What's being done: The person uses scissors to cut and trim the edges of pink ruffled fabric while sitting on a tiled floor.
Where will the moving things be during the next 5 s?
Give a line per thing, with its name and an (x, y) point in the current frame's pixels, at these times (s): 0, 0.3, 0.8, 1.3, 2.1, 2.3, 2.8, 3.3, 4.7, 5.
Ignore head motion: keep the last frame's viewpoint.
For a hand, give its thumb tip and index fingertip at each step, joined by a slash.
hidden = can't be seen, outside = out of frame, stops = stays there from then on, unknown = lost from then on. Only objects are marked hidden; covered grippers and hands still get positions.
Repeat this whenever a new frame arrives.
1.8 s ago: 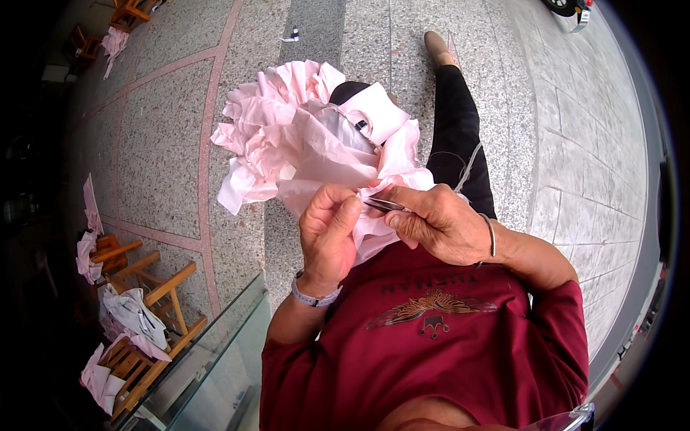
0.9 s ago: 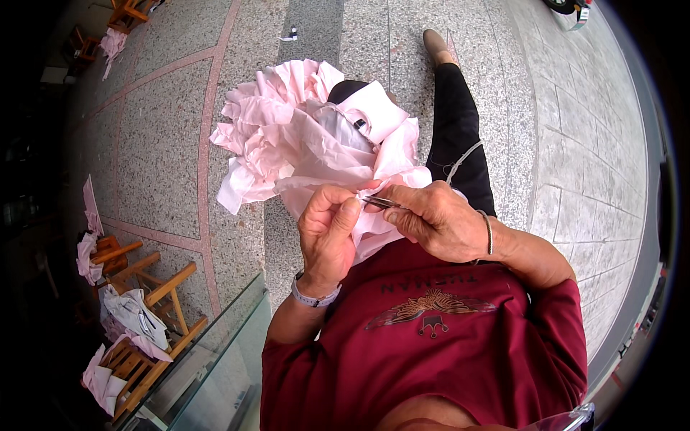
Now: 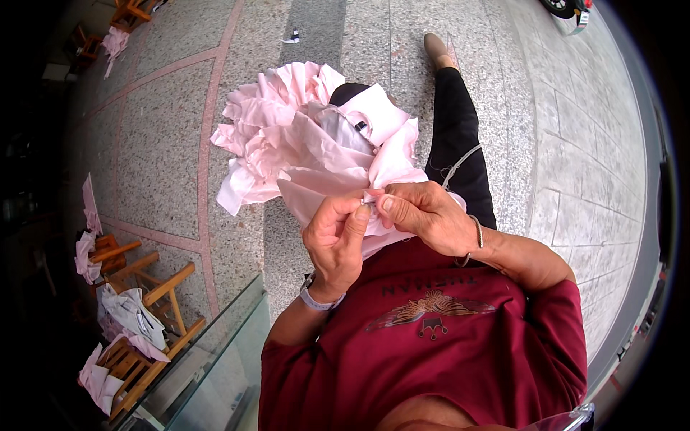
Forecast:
small metal thread snips: (373, 200) (405, 171) (401, 156) (425, 94) (436, 89) (439, 87) (447, 83) (497, 92) (477, 153) (474, 151)
pink fabric piece: (340, 178) (344, 181) (343, 181) (342, 199) (270, 217) (246, 239) (318, 175) (390, 143) (378, 154) (374, 154)
left hand: (365, 209)/(365, 202) (357, 204)/(362, 198) (346, 197)/(351, 195) (236, 203)/(245, 201) (140, 217)/(151, 220) (116, 227)/(128, 227) (174, 149)/(179, 148) (380, 159)/(377, 150) (421, 181)/(412, 176) (431, 179)/(430, 176)
right hand: (382, 201)/(385, 222) (406, 189)/(403, 202) (390, 166)/(389, 161) (405, 107)/(408, 117) (333, 184)/(323, 164) (326, 252)/(317, 237) (429, 113)/(433, 113) (483, 105)/(482, 110) (463, 175)/(460, 172) (460, 166)/(458, 171)

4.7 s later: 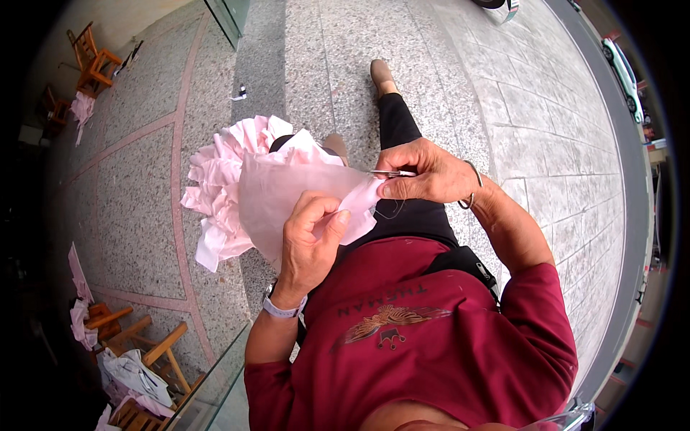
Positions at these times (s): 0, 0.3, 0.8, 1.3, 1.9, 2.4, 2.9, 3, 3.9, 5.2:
small metal thread snips: (392, 173) (391, 172) (380, 207) (384, 208) (376, 203) (383, 208) (383, 211) (383, 211) (378, 184) (369, 222)
left hand: (348, 211)/(341, 209) (357, 207)/(357, 204) (350, 213)/(357, 202) (349, 215)/(356, 204) (354, 215)/(364, 208) (349, 212)/(359, 205) (349, 215)/(360, 207) (350, 215)/(360, 207) (354, 211)/(356, 212) (336, 226)/(346, 220)
right hand: (382, 197)/(381, 194) (379, 190)/(382, 194) (380, 217)/(375, 222) (383, 217)/(373, 224) (379, 205)/(379, 222) (383, 219)/(381, 230) (383, 222)/(383, 232) (383, 222)/(383, 233) (366, 203)/(371, 212) (369, 232)/(376, 243)

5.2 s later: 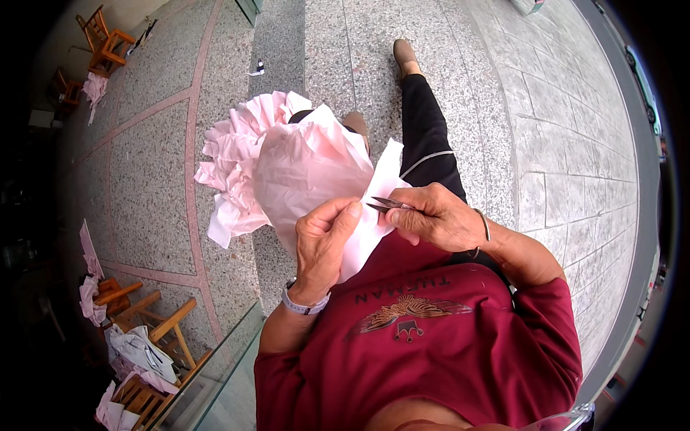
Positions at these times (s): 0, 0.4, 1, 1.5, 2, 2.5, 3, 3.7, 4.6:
small metal thread snips: (390, 205) (390, 202) (387, 215) (394, 189) (386, 204) (380, 210) (402, 171) (385, 186) (387, 186)
left hand: (355, 207)/(365, 202) (366, 212)/(372, 209) (371, 216)/(370, 216) (362, 212)/(364, 203) (363, 214)/(368, 206) (368, 219)/(368, 212) (362, 214)/(367, 211) (364, 209)/(363, 209) (367, 207)/(362, 212)
right hand: (389, 216)/(395, 228) (388, 209)/(393, 231) (390, 228)/(401, 238) (393, 197)/(400, 212) (387, 215)/(394, 224) (384, 220)/(395, 241) (392, 194)/(396, 194) (379, 207)/(380, 199) (383, 192)/(379, 186)

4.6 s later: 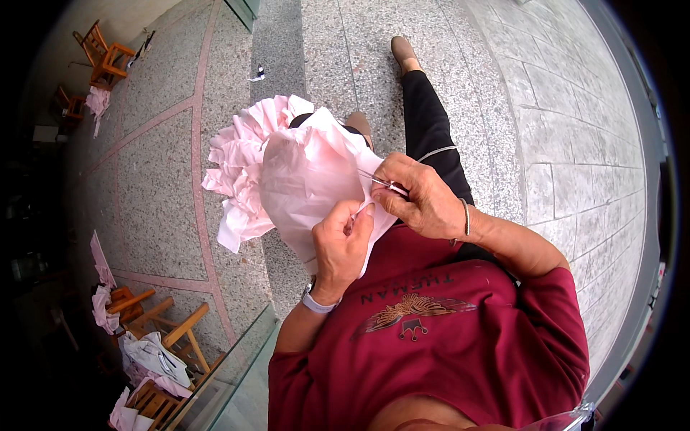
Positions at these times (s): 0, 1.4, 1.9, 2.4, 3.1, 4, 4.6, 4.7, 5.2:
small metal thread snips: (388, 185) (375, 146) (397, 155) (388, 200) (386, 201) (385, 218) (382, 200) (384, 195) (384, 182)
left hand: (369, 207)/(364, 213) (356, 212)/(354, 203) (361, 201)/(366, 202) (362, 208)/(367, 201) (362, 210)/(369, 203) (369, 209)/(365, 206) (369, 210)/(360, 203) (369, 212)/(360, 204) (371, 213)/(372, 202)
right hand: (384, 192)/(379, 186) (368, 169)/(367, 165) (384, 167)/(385, 170) (387, 211)/(387, 221) (385, 209)/(386, 221) (391, 233)/(405, 246) (367, 227)/(378, 206) (371, 213)/(377, 203) (379, 197)/(376, 199)

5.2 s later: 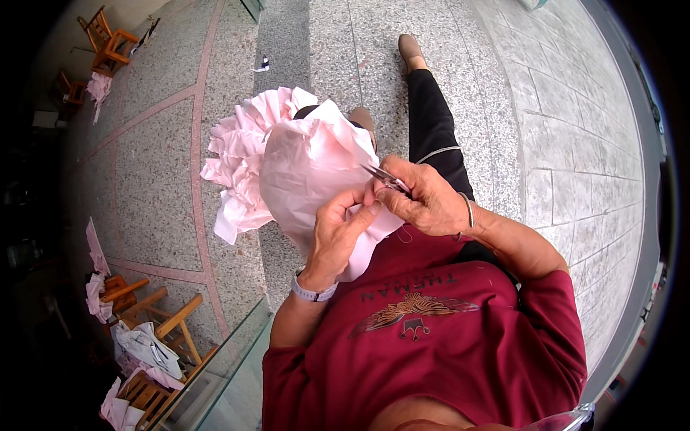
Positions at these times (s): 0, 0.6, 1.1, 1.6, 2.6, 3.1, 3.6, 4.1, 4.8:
small metal thread snips: (389, 179) (454, 111) (453, 119) (481, 88) (371, 206) (370, 207) (368, 206) (375, 164) (369, 214)
pink fabric piece: (323, 178) (326, 179) (345, 177) (350, 178) (325, 181) stops
left hand: (373, 209)/(376, 199) (366, 206)/(366, 206) (343, 214)/(335, 217) (287, 240)/(282, 240) (335, 206)/(348, 208) (335, 207)/(351, 208) (335, 208)/(351, 208) (324, 220)/(329, 224) (344, 223)/(349, 212)
right hand: (384, 193)/(381, 196) (435, 124)/(430, 126) (440, 137)/(442, 141) (471, 97)/(470, 106) (374, 214)/(378, 222) (376, 214)/(382, 224) (373, 214)/(378, 221) (376, 174)/(385, 183) (374, 221)/(372, 225)

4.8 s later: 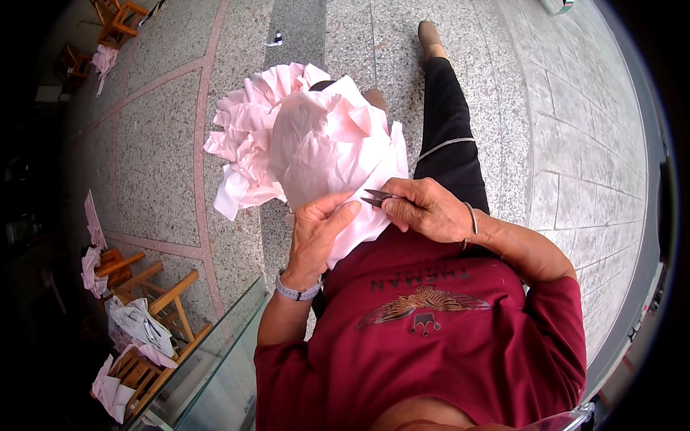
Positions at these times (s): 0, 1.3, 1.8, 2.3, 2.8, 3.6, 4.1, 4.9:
small metal thread snips: (384, 198) (401, 237) (387, 172) (396, 192) (394, 193) (389, 196) (386, 202) (391, 186)
left hand: (356, 206)/(361, 194) (370, 211)/(364, 210) (359, 215)/(349, 203) (373, 200)/(380, 192) (372, 203)/(378, 193) (377, 209)/(377, 207) (385, 214)/(381, 212) (372, 211)/(370, 212)
right hand: (389, 207)/(385, 210) (408, 243)/(426, 248) (388, 184)/(395, 190) (398, 200)/(404, 209) (397, 203)/(402, 208) (393, 205)/(399, 213) (395, 208)/(402, 210) (390, 217)/(392, 194)

